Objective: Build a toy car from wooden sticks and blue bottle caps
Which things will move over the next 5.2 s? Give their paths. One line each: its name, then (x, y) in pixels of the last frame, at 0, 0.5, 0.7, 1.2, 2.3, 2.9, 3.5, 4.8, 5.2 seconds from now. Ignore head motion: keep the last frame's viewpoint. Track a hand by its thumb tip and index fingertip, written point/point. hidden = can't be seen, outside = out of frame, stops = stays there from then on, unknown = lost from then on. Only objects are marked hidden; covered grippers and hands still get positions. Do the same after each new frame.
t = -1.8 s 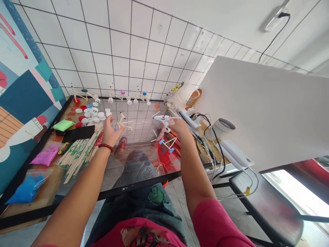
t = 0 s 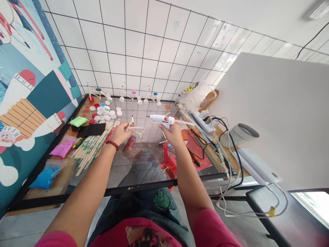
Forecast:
white hot glue gun: (162, 120) (163, 124) (162, 126) (161, 126) (162, 127) (163, 125) (163, 124) (164, 127) (163, 128)
left hand: (135, 130)/(134, 126) (136, 128)/(135, 129) (136, 128)/(135, 128) (137, 128)/(135, 129) (137, 132)/(133, 121) (131, 127)/(133, 124) (135, 138)/(131, 122) (144, 136)/(140, 126) (143, 135)/(140, 125)
right hand: (160, 125)/(160, 121) (161, 129)/(161, 124) (161, 131)/(161, 127) (159, 132)/(160, 128) (160, 132)/(159, 129) (160, 131)/(160, 128) (160, 131)/(160, 127) (160, 132)/(160, 131) (160, 134)/(159, 132)

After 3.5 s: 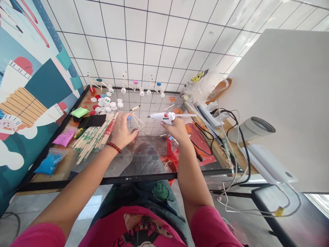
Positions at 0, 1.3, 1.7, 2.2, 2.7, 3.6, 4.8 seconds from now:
left hand: (135, 130)/(130, 114) (144, 128)/(141, 117) stops
right hand: (161, 123)/(161, 119) (161, 125)/(161, 123) (160, 126)/(159, 124) (159, 127)/(158, 127) (159, 128)/(157, 126) (160, 128)/(158, 126) (160, 127)/(159, 124)

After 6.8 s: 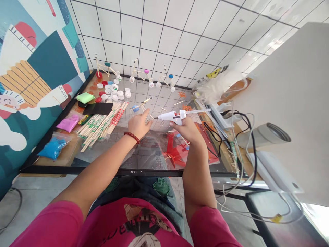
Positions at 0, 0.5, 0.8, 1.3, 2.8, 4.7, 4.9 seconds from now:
white hot glue gun: (174, 117) (174, 116) (174, 116) (174, 115) (173, 115) (181, 110) (186, 107)
left hand: (151, 121)/(149, 110) (151, 121)/(149, 110) (151, 121)/(148, 110) (151, 121)/(148, 108) (151, 121)/(147, 108) (138, 110)/(140, 109) (136, 109)/(138, 106)
right hand: (170, 123)/(169, 121) (170, 123)/(168, 120) (170, 123)/(168, 119) (170, 122)/(168, 118) (170, 122)/(168, 121) (176, 114)/(177, 111) (179, 112)/(179, 111)

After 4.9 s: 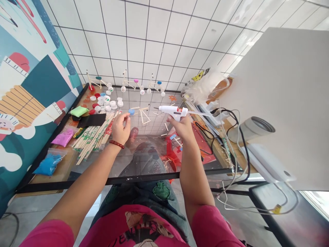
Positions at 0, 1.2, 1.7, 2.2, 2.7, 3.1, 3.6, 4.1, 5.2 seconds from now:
white hot glue gun: (175, 111) hidden (186, 110) stops
wooden stick frame with one blue piece: (141, 114) (141, 114) (141, 114) (141, 114) (138, 110) (131, 107) (137, 111) (140, 116) (140, 121)
left hand: (128, 118)/(130, 115) (128, 118)/(129, 114) (127, 118)/(128, 114) (131, 106)/(132, 103) (132, 106)/(132, 109) (123, 106)/(123, 112) (130, 112)/(129, 114) (133, 120)/(132, 119) (138, 126)/(132, 116)

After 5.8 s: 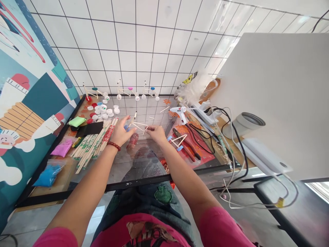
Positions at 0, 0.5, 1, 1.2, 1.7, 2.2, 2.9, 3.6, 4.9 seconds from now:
left hand: (135, 128)/(130, 115) (142, 128)/(142, 123) (141, 127)/(142, 125) (141, 127)/(142, 125) (141, 127)/(142, 126) (142, 127)/(142, 126) (142, 127)/(142, 126) (125, 121)/(126, 118) (133, 123)/(135, 121)
right hand: (145, 130)/(143, 130) (144, 130)/(143, 132) (144, 130)/(142, 132) (144, 130)/(142, 132) (144, 130)/(142, 133) (144, 130)/(142, 134) (144, 130)/(143, 133) (144, 131)/(143, 128) (178, 133)/(179, 136)

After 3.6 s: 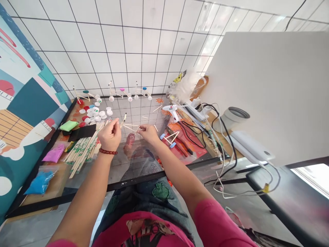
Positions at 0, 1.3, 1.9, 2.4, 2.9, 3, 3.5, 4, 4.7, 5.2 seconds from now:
triangular stick frame with two blue cap wheels: (170, 139) (168, 138) (151, 141) (149, 140) (149, 139) (149, 138) (147, 139) (147, 141) (147, 136) (149, 130)
left hand: (118, 122)/(119, 120) (125, 125)/(128, 122) (150, 139)/(150, 143) (149, 136)/(148, 140) (149, 137)/(148, 138) (148, 137)/(147, 135) (147, 135)/(147, 136) (145, 133)/(144, 136) (142, 132)/(142, 132) (135, 128)/(131, 132)
right hand: (138, 132)/(137, 129) (169, 131)/(172, 134) (146, 134)/(148, 136) (146, 133)/(149, 132) (147, 134)/(148, 134) (148, 134)/(149, 134) (148, 138)/(145, 137) (153, 131)/(153, 133) (146, 136)/(145, 138) (148, 130)/(148, 131)

